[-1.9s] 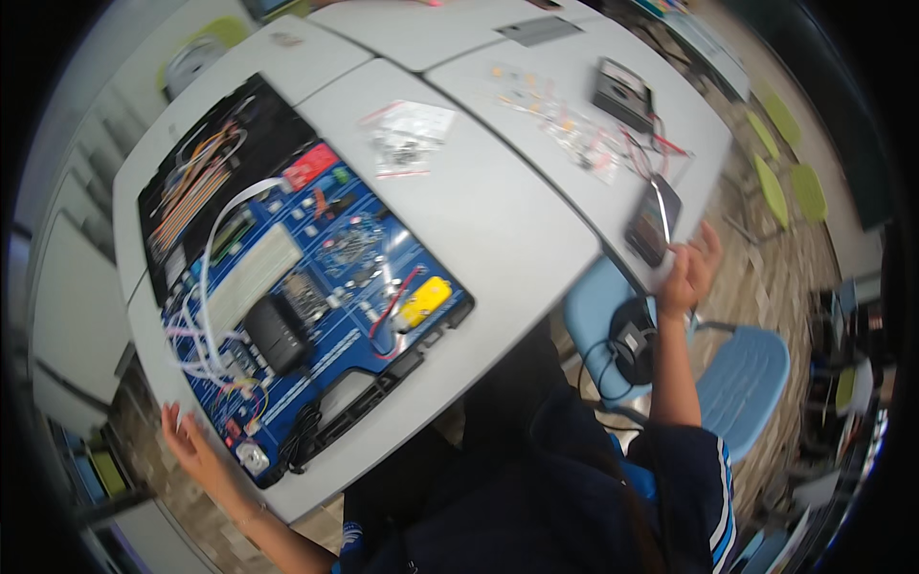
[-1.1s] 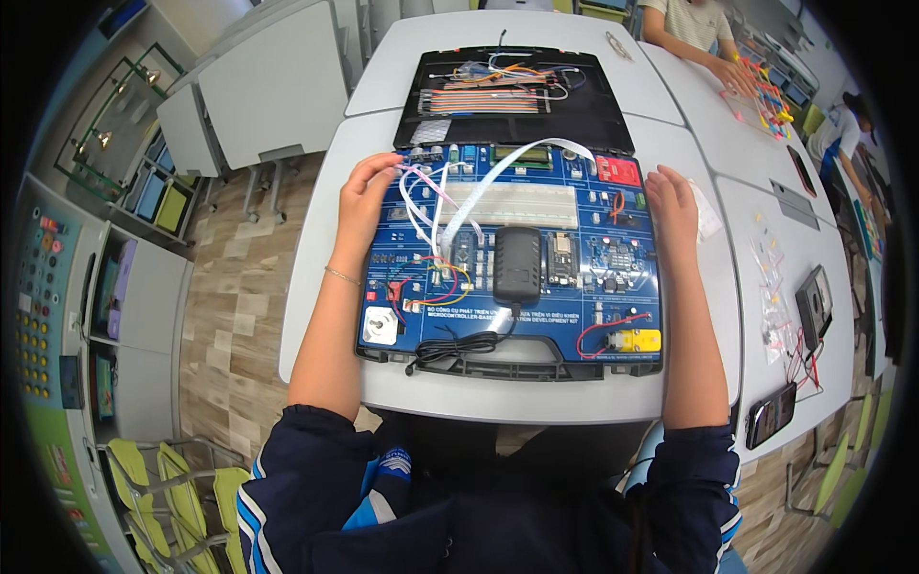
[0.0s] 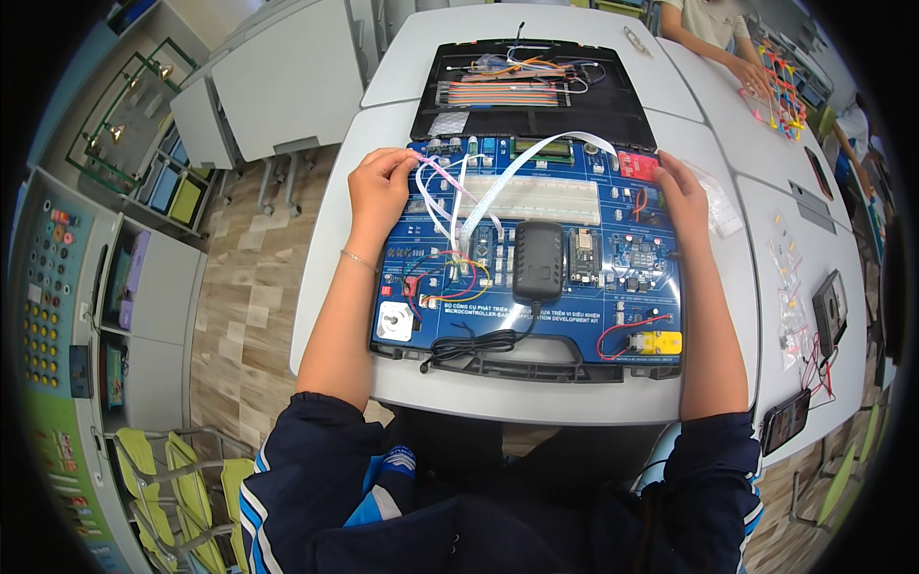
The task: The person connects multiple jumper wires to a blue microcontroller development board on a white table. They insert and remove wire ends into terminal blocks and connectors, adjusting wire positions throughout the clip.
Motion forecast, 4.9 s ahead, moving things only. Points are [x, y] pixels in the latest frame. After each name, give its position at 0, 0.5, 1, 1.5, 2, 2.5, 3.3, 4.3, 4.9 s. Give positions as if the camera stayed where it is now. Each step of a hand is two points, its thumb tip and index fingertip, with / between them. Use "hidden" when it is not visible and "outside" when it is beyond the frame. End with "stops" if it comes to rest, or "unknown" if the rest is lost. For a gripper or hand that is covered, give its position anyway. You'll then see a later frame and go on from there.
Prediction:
white jumper wires: [434, 208] [432, 206] [436, 206] [436, 204] [437, 207] [444, 207] [448, 200] [446, 197] [447, 190]
left hand: [411, 160]/[413, 156] [426, 172]/[422, 161] [436, 166]/[437, 158] [445, 160]/[444, 153] [460, 169]/[464, 157] [459, 162]/[468, 155] [466, 159]/[476, 147] [479, 164]/[479, 158] [483, 152]/[482, 149]

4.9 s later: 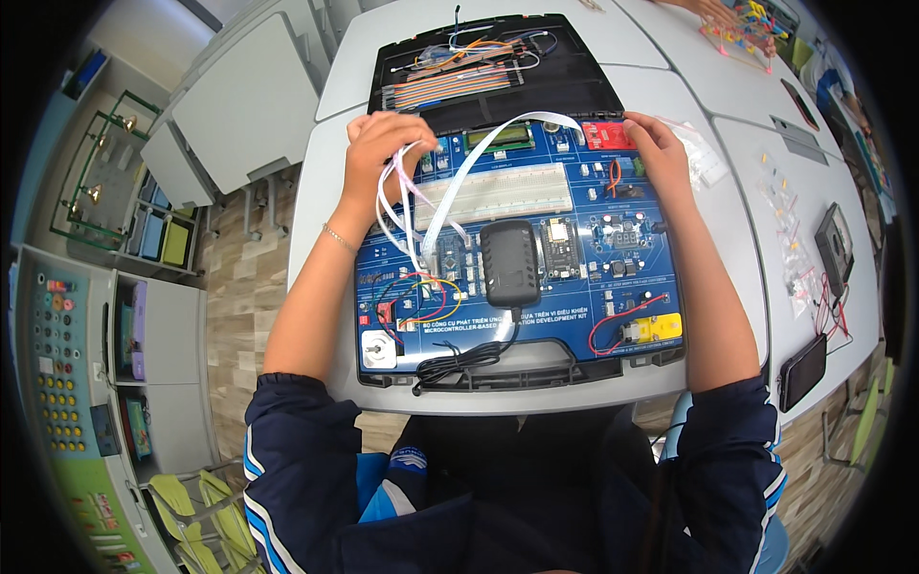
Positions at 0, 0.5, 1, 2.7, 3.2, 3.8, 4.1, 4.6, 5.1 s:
white jumper wires: [388, 210] [380, 221] [404, 252] [398, 251] [409, 252] [396, 248] [389, 263] [355, 263] [322, 264]
left hand: [437, 150]/[435, 147] [383, 191]/[396, 144] [392, 257]/[417, 224] [400, 253]/[402, 247] [397, 258]/[405, 249] [390, 250]/[392, 241] [416, 289]/[403, 274] [427, 288]/[430, 277] [408, 287]/[414, 281]

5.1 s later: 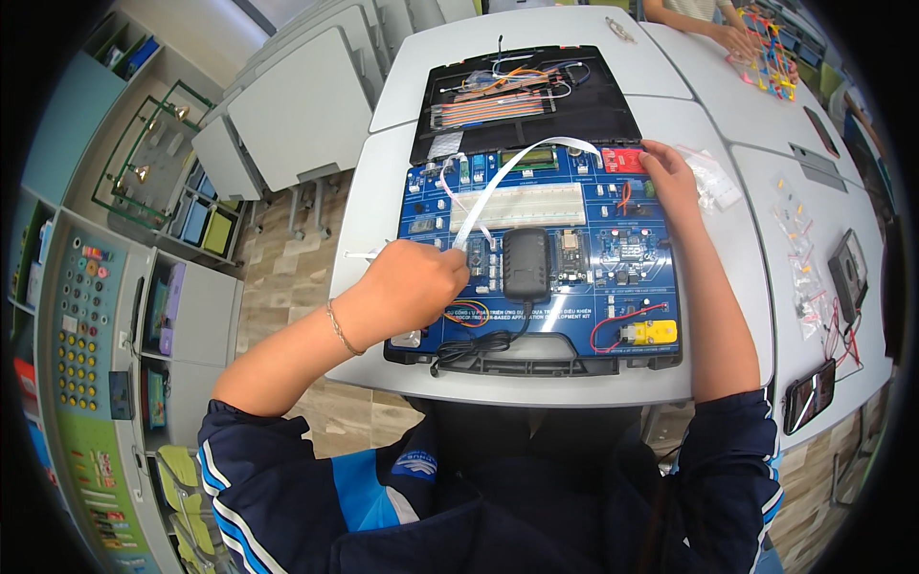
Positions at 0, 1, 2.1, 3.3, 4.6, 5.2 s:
white jumper wires: [368, 255] [412, 204] [462, 232] [335, 238] [404, 181] [406, 182]
pink jumper wire: [451, 195] [451, 195] [451, 183] [373, 231] hidden hidden
left hand: [441, 284]/[446, 278] [430, 238]/[440, 205] [462, 232]/[486, 238] [318, 164]/[329, 187] [423, 169]/[423, 191] [422, 172]/[421, 192]
right hand: [641, 155]/[642, 142] [642, 154]/[642, 142] [639, 153]/[639, 140] [606, 165]/[610, 142] [604, 150]/[611, 151] [603, 149]/[610, 152]

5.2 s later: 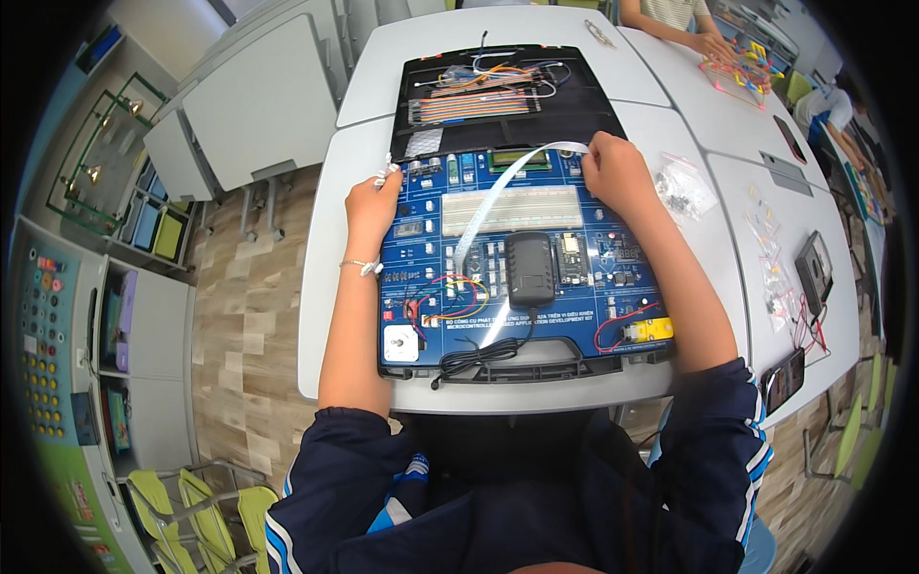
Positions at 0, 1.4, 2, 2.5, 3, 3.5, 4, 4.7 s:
white flat ribbon cable: [504, 178] [512, 179] [509, 180] [507, 183] [508, 188] [526, 183] [507, 187] [462, 176]
right hand: [591, 154]/[596, 157] [588, 154]/[597, 155] [590, 153]/[599, 156] [590, 154]/[600, 156] [592, 154]/[605, 156] [597, 133]/[608, 135] [556, 193]/[577, 191] [447, 266]/[482, 265]

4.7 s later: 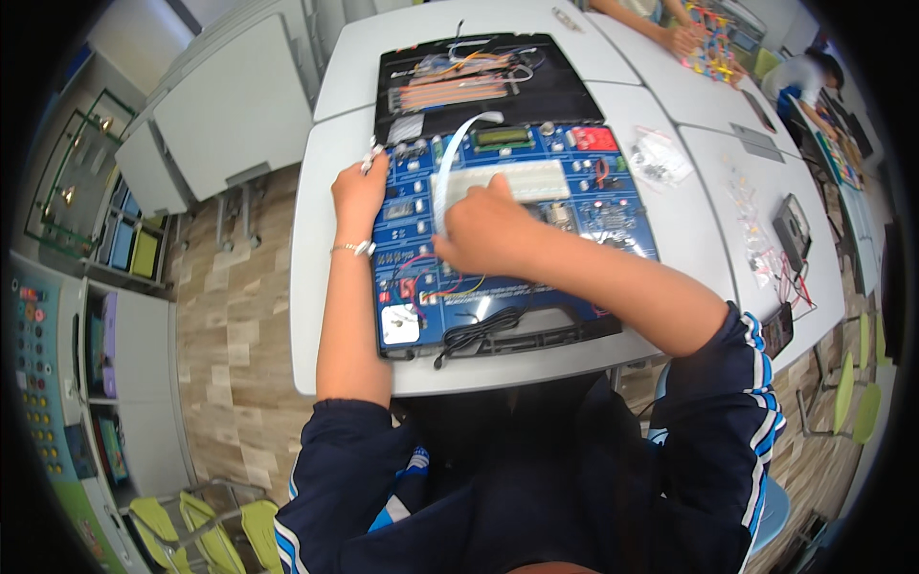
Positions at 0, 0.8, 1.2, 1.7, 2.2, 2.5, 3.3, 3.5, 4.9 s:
white jumper wires: [366, 165] [366, 168] [332, 220] [358, 241] [402, 115] [705, 83] [649, 162] stops
pink jumper wire: hidden hidden [343, 247] [375, 272] [438, 115] [704, 91] [653, 162] [656, 155] [656, 155]
white flat ribbon cable: [447, 158] [541, 86] [410, 124] [383, 260] [474, 114] [768, 121] [689, 151] [672, 163] [672, 163]
left hand: [384, 150]/[379, 177] [383, 153]/[378, 176] [314, 129]/[351, 143] [274, 146]/[307, 194] [344, 191]/[365, 115] [311, 156]/[318, 149] [371, 158]/[370, 153] [348, 154]/[350, 147] [779, 388]/[809, 510]
right hand: [438, 246]/[472, 243] [477, 157]/[486, 160] [469, 222]/[469, 220] [409, 271]/[432, 218] [481, 137]/[460, 153] [682, 86]/[656, 80] [671, 149]/[669, 162] [678, 142]/[669, 152] [676, 133]/[665, 133]

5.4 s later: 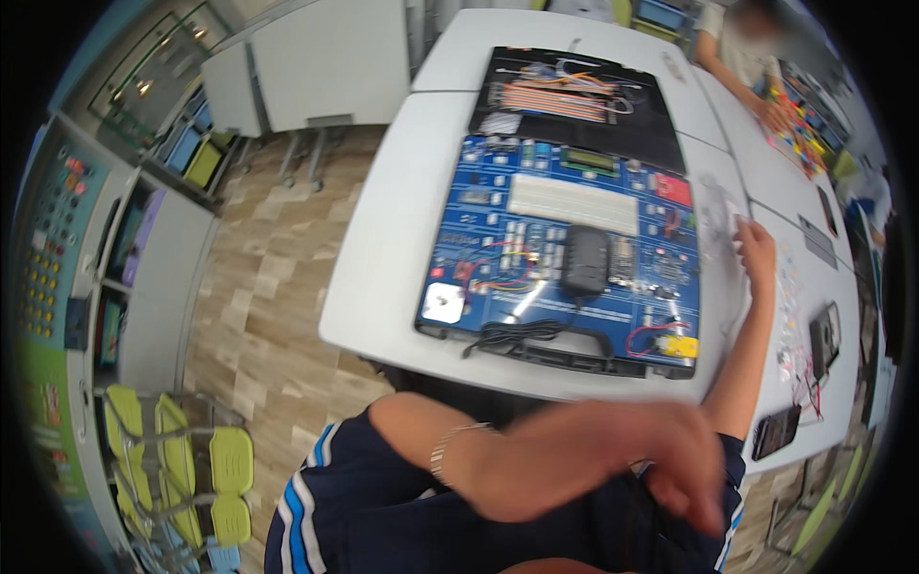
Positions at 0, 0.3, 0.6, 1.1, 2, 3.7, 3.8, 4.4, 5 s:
black smartphone: [777, 432] [777, 432] [777, 432] [767, 433] [779, 393] [779, 399] [779, 395] [791, 383] hidden
left hand: [618, 473]/[696, 544] outside unknown
right hand: [739, 217]/[736, 219] [787, 267]/[803, 268] [806, 378]/[812, 423] [791, 404]/[807, 445] [787, 369]/[818, 386] [792, 365]/[818, 374] [791, 362]/[819, 369] [690, 180]/[693, 178] [693, 138]/[688, 124]

